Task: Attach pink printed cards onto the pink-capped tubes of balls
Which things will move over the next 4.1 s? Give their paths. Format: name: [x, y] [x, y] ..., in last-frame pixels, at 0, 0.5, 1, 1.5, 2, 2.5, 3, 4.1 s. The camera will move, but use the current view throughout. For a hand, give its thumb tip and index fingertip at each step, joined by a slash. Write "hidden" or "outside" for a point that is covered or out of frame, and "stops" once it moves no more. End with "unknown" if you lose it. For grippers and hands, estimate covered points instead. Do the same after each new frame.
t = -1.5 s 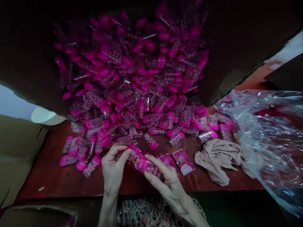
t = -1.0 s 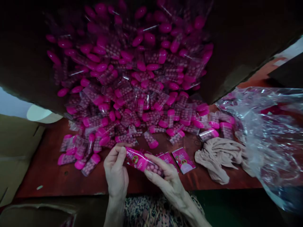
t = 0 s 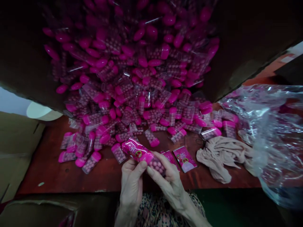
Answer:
pink-capped tube of balls: [153, 162] [146, 166] [149, 161] [146, 161] [145, 159] [146, 159] [144, 164] [125, 165]
pink printed card sleeve: [136, 151] [127, 156] [134, 151] [133, 149] [135, 149] [135, 150] [137, 154] [121, 163]
left hand: [146, 160]/[144, 155] [142, 160]/[140, 154] [140, 154]/[142, 151] [139, 153]/[142, 153] [137, 156]/[140, 159] [142, 159]/[145, 164] [142, 157]/[144, 164] [133, 165]/[130, 167]
right hand: [149, 168]/[148, 154] [142, 174]/[143, 150] [146, 167]/[149, 145] [145, 171]/[148, 146] [149, 168]/[150, 147] [149, 167]/[149, 146] [141, 177]/[142, 149] [196, 157]/[200, 147]

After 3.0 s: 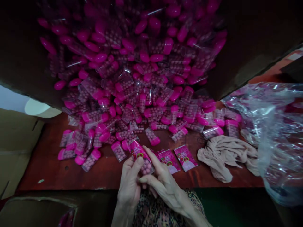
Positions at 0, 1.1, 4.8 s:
pink-capped tube of balls: [144, 162] [125, 163] hidden
pink printed card sleeve: [138, 152] [121, 162] hidden
left hand: [143, 156]/[144, 162] [133, 163]/[130, 165] unknown
right hand: [141, 176]/[142, 148] [197, 156]/[202, 146] [169, 156]/[171, 148]

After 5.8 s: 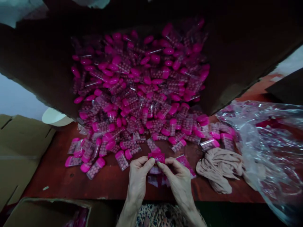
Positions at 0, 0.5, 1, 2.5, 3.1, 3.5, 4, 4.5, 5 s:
pink printed card sleeve: [156, 158] [153, 156] [149, 149] [134, 152] [132, 155] [130, 156] [137, 154] [137, 154] [139, 151]
pink-capped tube of balls: [153, 146] [153, 146] [153, 146] [158, 147] [160, 150] [158, 151] [155, 160] stops
left hand: [155, 159]/[157, 161] [152, 158]/[153, 157] [147, 152]/[143, 148] [130, 150]/[128, 148] [128, 154]/[126, 153] [128, 154]/[127, 154] [134, 151]/[135, 149] [135, 150]/[135, 149] [135, 147]/[135, 145]
right hand: [159, 162]/[160, 162] [162, 160]/[158, 160] [153, 156]/[148, 159] [155, 157]/[145, 151] [161, 157]/[160, 146] [158, 155]/[159, 144] [154, 162]/[157, 149] [156, 163]/[156, 150] [155, 160]/[156, 148]

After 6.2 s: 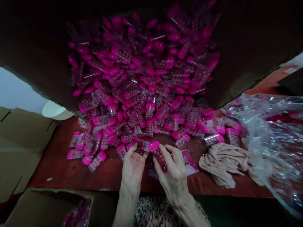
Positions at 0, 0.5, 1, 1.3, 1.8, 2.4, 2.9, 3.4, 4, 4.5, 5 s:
pink printed card sleeve: [141, 145] [140, 142] [143, 140] [143, 140] [144, 139] [140, 141] [141, 142] [146, 144] [151, 154] [144, 158] hidden
pink-capped tube of balls: [158, 154] [156, 156] [156, 158] [156, 157] [157, 156] [156, 153] [155, 154] [155, 154] [154, 160] [148, 162] hidden
left hand: [138, 144]/[137, 141] [147, 144]/[143, 143] [149, 143]/[145, 142] [149, 144]/[148, 145] [151, 145]/[152, 145] [150, 147]/[151, 146] [148, 146]/[150, 147] [152, 149]/[154, 152] [156, 162]/[158, 169] [149, 165]/[152, 164] [54, 200]/[71, 186]
right hand: [160, 157]/[158, 144] [159, 159]/[155, 146] [158, 160]/[154, 148] [158, 160]/[155, 147] [158, 159]/[156, 147] [155, 159]/[157, 150] [153, 159]/[152, 156] [152, 163]/[158, 149] [146, 174]/[154, 162] [149, 176]/[151, 159] [210, 155]/[210, 154]

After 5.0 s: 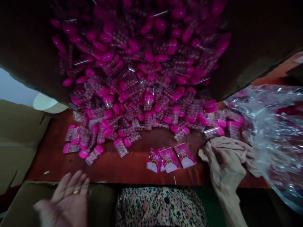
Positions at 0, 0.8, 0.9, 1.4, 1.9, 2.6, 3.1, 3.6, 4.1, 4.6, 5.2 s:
pink printed card sleeve: [154, 161] [155, 156] [154, 156] [154, 155] [154, 150] [146, 144] [128, 136] [130, 128] [135, 130] [136, 129] [137, 125]
pink-capped tube of balls: [148, 120] [148, 120] [148, 120] [148, 120] [148, 120] [148, 120] [148, 120] [145, 140] [141, 144] [143, 145] [147, 142]
left hand: [48, 195]/[67, 180] [135, 158]/[136, 156] [138, 157]/[140, 157] [149, 152]/[147, 151] [148, 148]/[147, 146] [147, 140]/[145, 141] [121, 130]/[122, 130] [121, 121]/[122, 122] [128, 122]/[128, 127] [128, 123]/[129, 128] [135, 125]/[137, 128]
right hand: [210, 148]/[210, 147] [153, 155]/[153, 157] [154, 157]/[152, 158] [155, 155]/[156, 164] [158, 150]/[158, 163] [153, 148]/[149, 151] [147, 124]/[152, 119] [145, 147]/[151, 132] [143, 151]/[144, 136] [146, 150]/[148, 137] [149, 147]/[152, 134]

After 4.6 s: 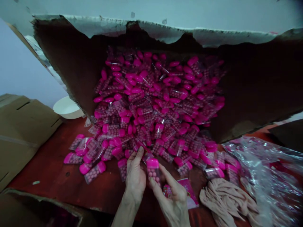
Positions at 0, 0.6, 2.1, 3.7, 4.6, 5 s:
pink printed card sleeve: [145, 153] [148, 150] [161, 162] [157, 167] hidden hidden
pink-capped tube of balls: [153, 172] [157, 170] [162, 171] [159, 173] hidden hidden
left hand: [143, 147]/[141, 151] [151, 150]/[150, 153] [161, 167]/[158, 168] [156, 169]/[155, 170] [72, 196]/[83, 190] [157, 190]/[159, 191]
right hand: [155, 178]/[157, 164] [157, 176]/[160, 162] [161, 177]/[169, 175] [157, 181]/[164, 172] [212, 191]/[214, 193] [175, 199]/[175, 194]

